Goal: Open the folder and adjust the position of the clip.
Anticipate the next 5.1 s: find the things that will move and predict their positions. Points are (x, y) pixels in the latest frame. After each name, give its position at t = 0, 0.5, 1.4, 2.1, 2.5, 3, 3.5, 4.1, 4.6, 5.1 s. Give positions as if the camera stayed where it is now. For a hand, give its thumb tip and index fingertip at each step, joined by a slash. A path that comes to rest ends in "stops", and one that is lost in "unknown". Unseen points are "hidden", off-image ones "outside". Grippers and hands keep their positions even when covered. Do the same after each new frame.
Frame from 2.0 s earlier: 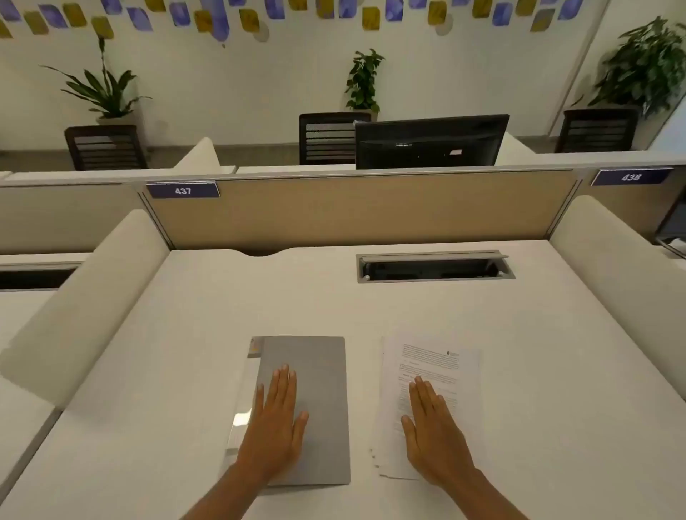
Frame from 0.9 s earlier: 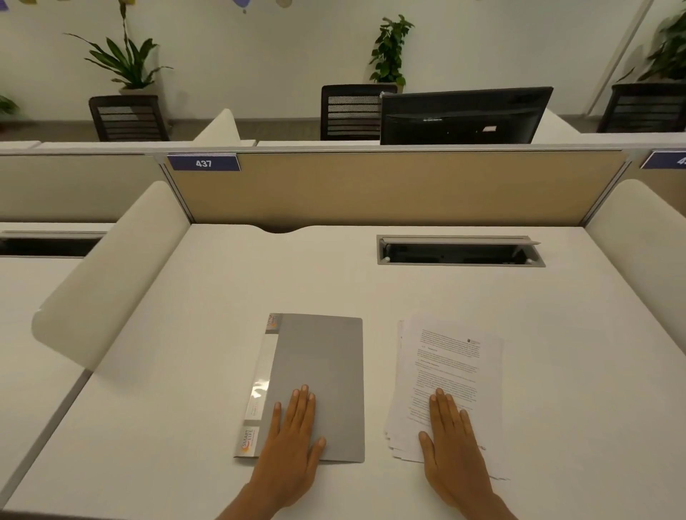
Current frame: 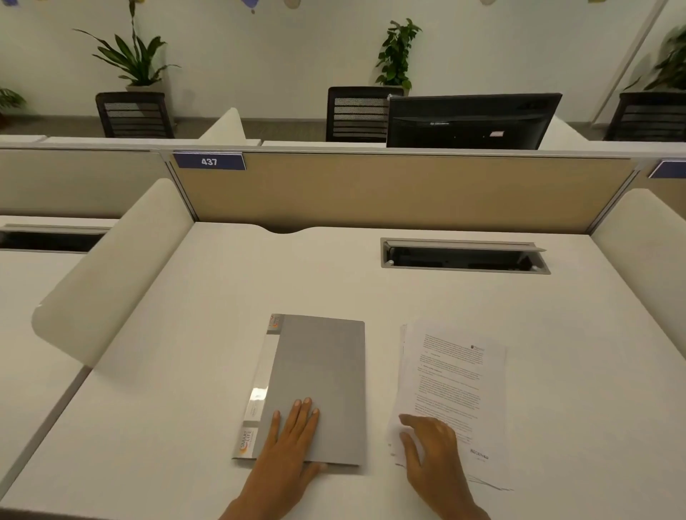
gray folder: (307, 386) (298, 376) (251, 376) (244, 380) stops
left hand: (326, 459)/(316, 408) (300, 443)/(293, 400) (158, 427)/(159, 409) (176, 438)/(107, 445) (199, 434)/(160, 406) (256, 416)/(216, 370) stops
right hand: (404, 437)/(401, 422) (349, 451)/(341, 421) (343, 452)/(341, 429) (338, 488)/(338, 454) (337, 486)/(338, 451) (304, 427)/(313, 413) (247, 390)/(273, 364) (244, 393)/(272, 356) (241, 388)/(263, 363) (246, 371)/(249, 369)

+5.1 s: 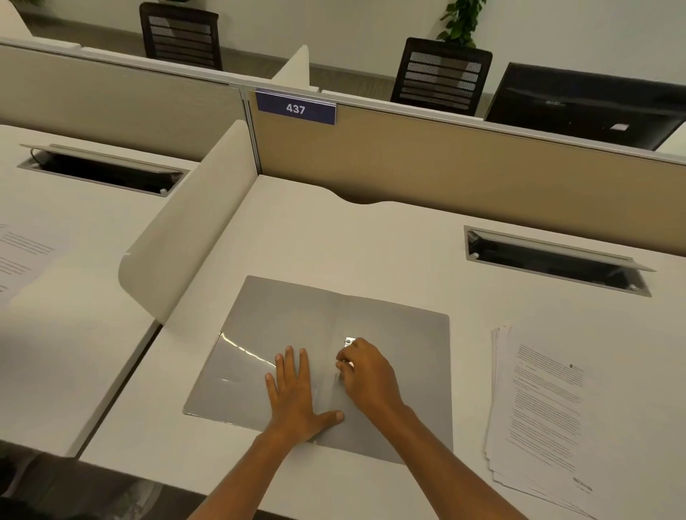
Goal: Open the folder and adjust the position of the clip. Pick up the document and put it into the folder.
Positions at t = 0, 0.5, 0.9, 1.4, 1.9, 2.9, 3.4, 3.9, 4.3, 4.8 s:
left hand: (346, 406)/(299, 349) (346, 407)/(298, 349) (345, 407)/(297, 349) (346, 407)/(298, 349) (375, 429)/(334, 369) (487, 409)/(469, 372) (523, 365)/(495, 328) (532, 344)/(492, 310) (534, 348)/(501, 314) (548, 372)/(529, 363)
right hand: (341, 359)/(342, 356) (353, 322)/(350, 326) (360, 327)/(349, 323) (374, 334)/(371, 320) (448, 383)/(450, 364) (558, 468)/(557, 427) (557, 462)/(559, 423) (549, 474)/(550, 435) (554, 463)/(554, 425) (557, 463)/(556, 424)

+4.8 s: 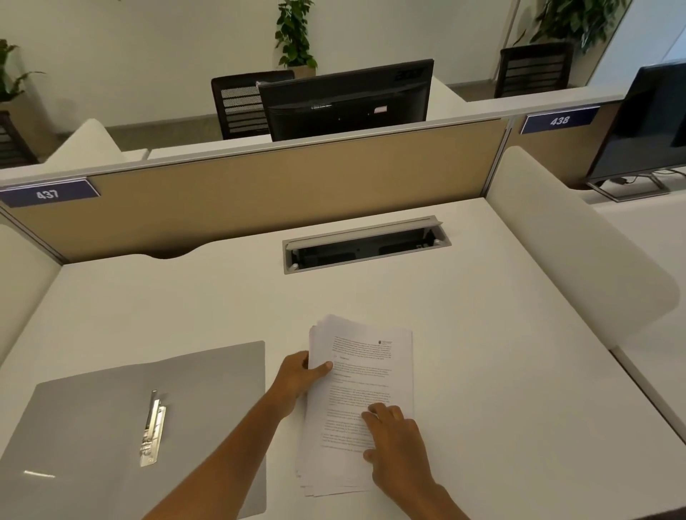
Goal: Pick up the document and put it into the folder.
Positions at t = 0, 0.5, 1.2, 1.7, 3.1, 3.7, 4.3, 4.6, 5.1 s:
stack of printed white papers: (359, 402) (361, 398) (349, 385) (318, 368) (238, 440) (207, 437) (205, 432) stops
left hand: (335, 362)/(328, 358) (341, 388)/(337, 375) (313, 386)/(302, 369) (275, 383)/(263, 364) (194, 451)/(181, 429) (96, 507)/(102, 495) (147, 511)/(131, 479) outside/(126, 473) outside/(126, 471)
right hand: (362, 448)/(359, 408) (371, 434)/(386, 388) (376, 386)/(383, 372) (350, 374)/(360, 355) (264, 437)/(269, 414) (227, 435)/(230, 416) (223, 431)/(229, 412) (223, 428)/(231, 409) (223, 424)/(232, 406)

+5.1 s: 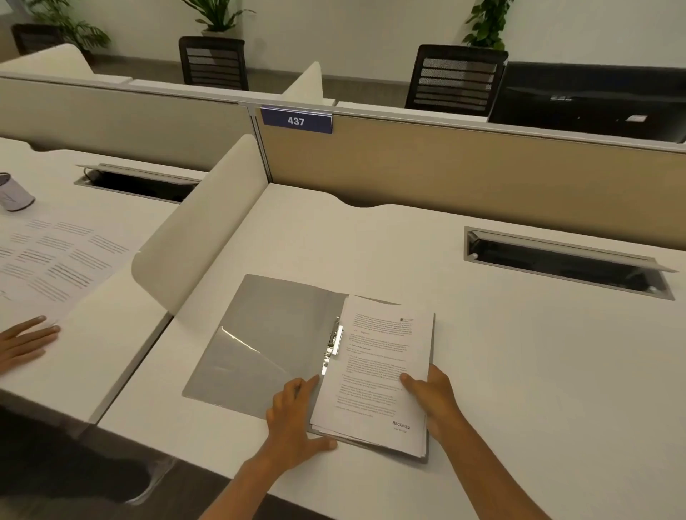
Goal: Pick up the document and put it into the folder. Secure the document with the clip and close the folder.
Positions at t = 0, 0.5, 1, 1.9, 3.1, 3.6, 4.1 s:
right hand: (402, 375)/(406, 363) (402, 375)/(406, 361) (403, 367)/(414, 362) (428, 425)/(436, 415) (424, 347)/(440, 333) stops

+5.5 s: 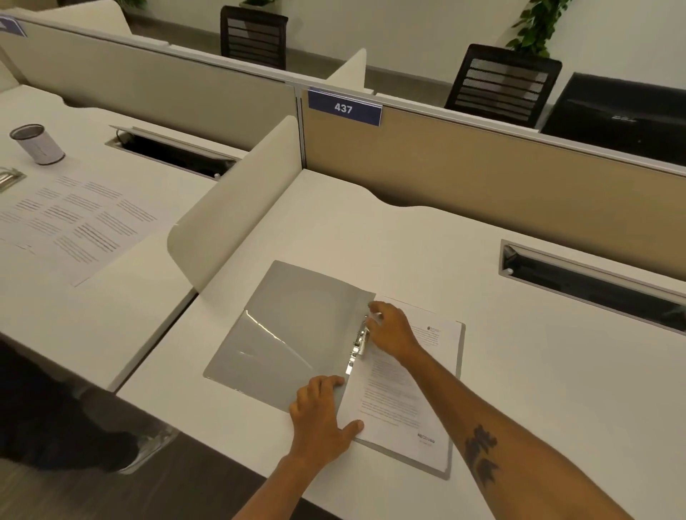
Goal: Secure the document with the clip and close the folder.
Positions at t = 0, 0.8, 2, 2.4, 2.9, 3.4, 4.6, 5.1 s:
gray folder: (340, 355) (340, 355) (340, 355) (340, 355) (340, 355) (340, 355) (350, 352) (404, 367)
left hand: (365, 420)/(340, 381) (367, 416)/(340, 380) (368, 415)/(340, 378) (368, 415)/(341, 379) (367, 416)/(343, 379) (265, 377)/(248, 357) (302, 354)/(302, 321) (452, 444)/(443, 393)
right hand: (368, 319)/(371, 303) (359, 336)/(356, 330) (339, 366)/(362, 335) (341, 366)/(363, 336) (348, 369)/(369, 339) (394, 437)/(409, 407) (399, 438)/(410, 404) (447, 397)/(438, 382)

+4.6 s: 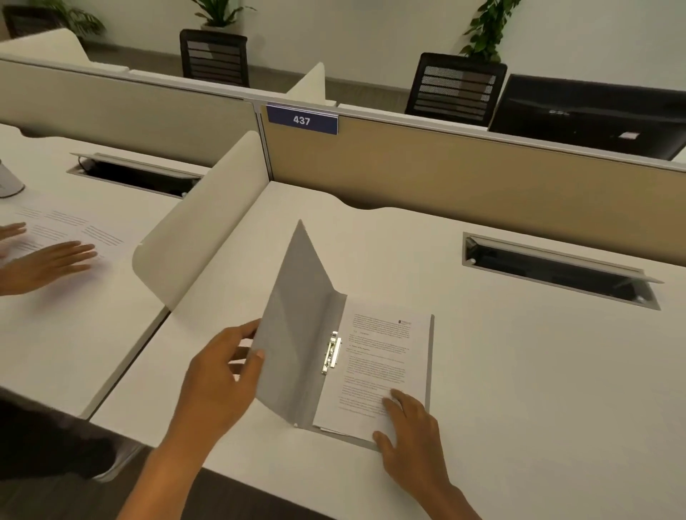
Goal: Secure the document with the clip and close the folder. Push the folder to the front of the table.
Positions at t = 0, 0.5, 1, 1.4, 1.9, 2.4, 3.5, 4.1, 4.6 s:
gray folder: (316, 348) (373, 359) (386, 371) (384, 377) (380, 375) (383, 375) (406, 331) (415, 267) (410, 248)
left hand: (266, 354)/(265, 323) (412, 421)/(401, 375) (461, 482)/(432, 410) (353, 410)/(332, 384) (332, 401)/(312, 388) (336, 396)/(320, 375) (357, 350)/(348, 331) (375, 278)/(371, 266) (377, 257)/(374, 253)
right hand: (375, 429)/(385, 395) (412, 382)/(404, 369) (433, 404)/(442, 384) (422, 430)/(438, 398) (414, 436)/(416, 413) (418, 432)/(440, 404) (454, 382)/(456, 358) (453, 305)/(452, 284) (444, 277)/(444, 260)

